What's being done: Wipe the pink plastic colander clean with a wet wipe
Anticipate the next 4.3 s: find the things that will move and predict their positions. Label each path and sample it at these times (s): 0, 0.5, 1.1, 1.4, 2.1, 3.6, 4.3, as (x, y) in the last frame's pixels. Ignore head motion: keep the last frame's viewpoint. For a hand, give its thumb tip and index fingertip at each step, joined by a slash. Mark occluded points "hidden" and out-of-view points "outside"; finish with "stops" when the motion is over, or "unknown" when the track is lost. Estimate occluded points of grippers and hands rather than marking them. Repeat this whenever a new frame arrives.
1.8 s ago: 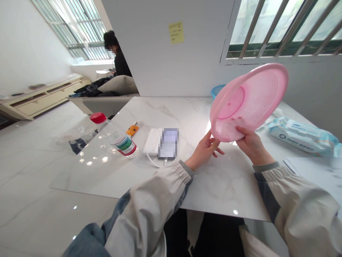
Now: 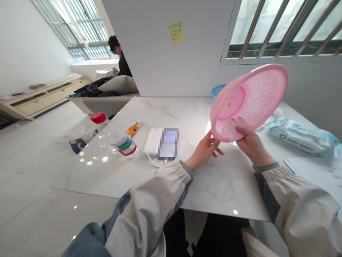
pink plastic colander: (248, 104) (247, 103) (240, 106) (245, 104) (246, 104) (248, 103) (249, 104)
left hand: (223, 139)/(219, 126) (222, 137)/(218, 126) (211, 131)/(209, 121) (219, 135)/(209, 121) (224, 141)/(215, 125) (218, 135)/(211, 122) (225, 141)/(216, 125)

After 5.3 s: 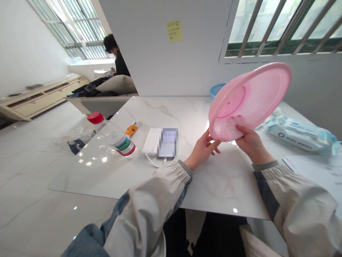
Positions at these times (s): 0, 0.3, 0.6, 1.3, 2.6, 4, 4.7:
left hand: (223, 140)/(217, 126) (216, 133)/(210, 120) (216, 133)/(208, 120) (217, 134)/(211, 121) (220, 136)/(213, 122) stops

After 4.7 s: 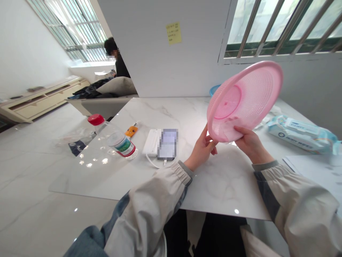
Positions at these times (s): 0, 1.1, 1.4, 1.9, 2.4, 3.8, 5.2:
left hand: (220, 138)/(211, 122) (224, 142)/(216, 127) (223, 141)/(216, 126) (223, 141)/(216, 126) (223, 142)/(216, 126) (223, 144)/(213, 125) (225, 145)/(221, 140)

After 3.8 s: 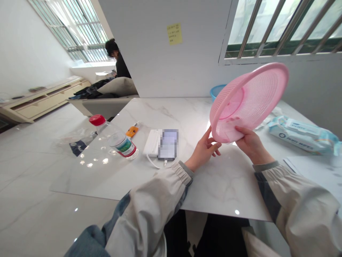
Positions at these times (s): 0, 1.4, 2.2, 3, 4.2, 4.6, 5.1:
left hand: (224, 144)/(214, 125) (225, 146)/(222, 140) (227, 147)/(222, 150) (219, 136)/(215, 141) (225, 144)/(222, 142) (223, 143)/(222, 143) (221, 138)/(219, 140)

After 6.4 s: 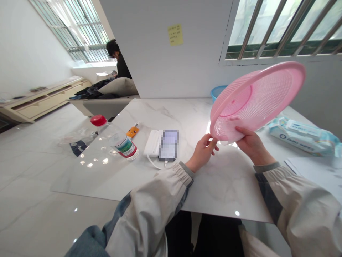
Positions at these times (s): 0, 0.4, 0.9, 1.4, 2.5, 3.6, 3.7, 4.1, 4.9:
pink plastic colander: (255, 101) (257, 102) (250, 104) (249, 104) (247, 106) (235, 105) (235, 105) (241, 105) (240, 105)
left hand: (219, 137)/(218, 140) (227, 145)/(224, 141) (224, 142)/(223, 147) (219, 135)/(215, 141) (217, 134)/(213, 139) (230, 146)/(227, 148) (230, 146)/(227, 147) (225, 140)/(220, 143) (228, 145)/(225, 147)

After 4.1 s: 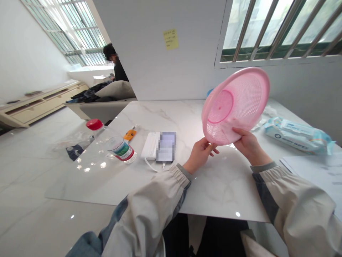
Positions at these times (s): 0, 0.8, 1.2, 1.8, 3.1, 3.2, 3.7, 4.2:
pink plastic colander: (235, 106) (234, 107) (231, 106) (237, 104) (244, 105) (244, 106) (231, 112) (236, 102)
left hand: (221, 142)/(216, 144) (224, 147)/(222, 148) (226, 146)/(222, 148) (224, 145)/(222, 145) (229, 151)/(226, 151) (230, 150)/(226, 151) (217, 140)/(215, 142) (213, 134)/(205, 137)
right hand: (231, 128)/(234, 119) (231, 128)/(235, 118) (228, 128)/(229, 121) (224, 130)/(223, 126) (224, 128)/(222, 122) (223, 128)/(221, 124) (222, 129)/(223, 123) (227, 129)/(229, 121)

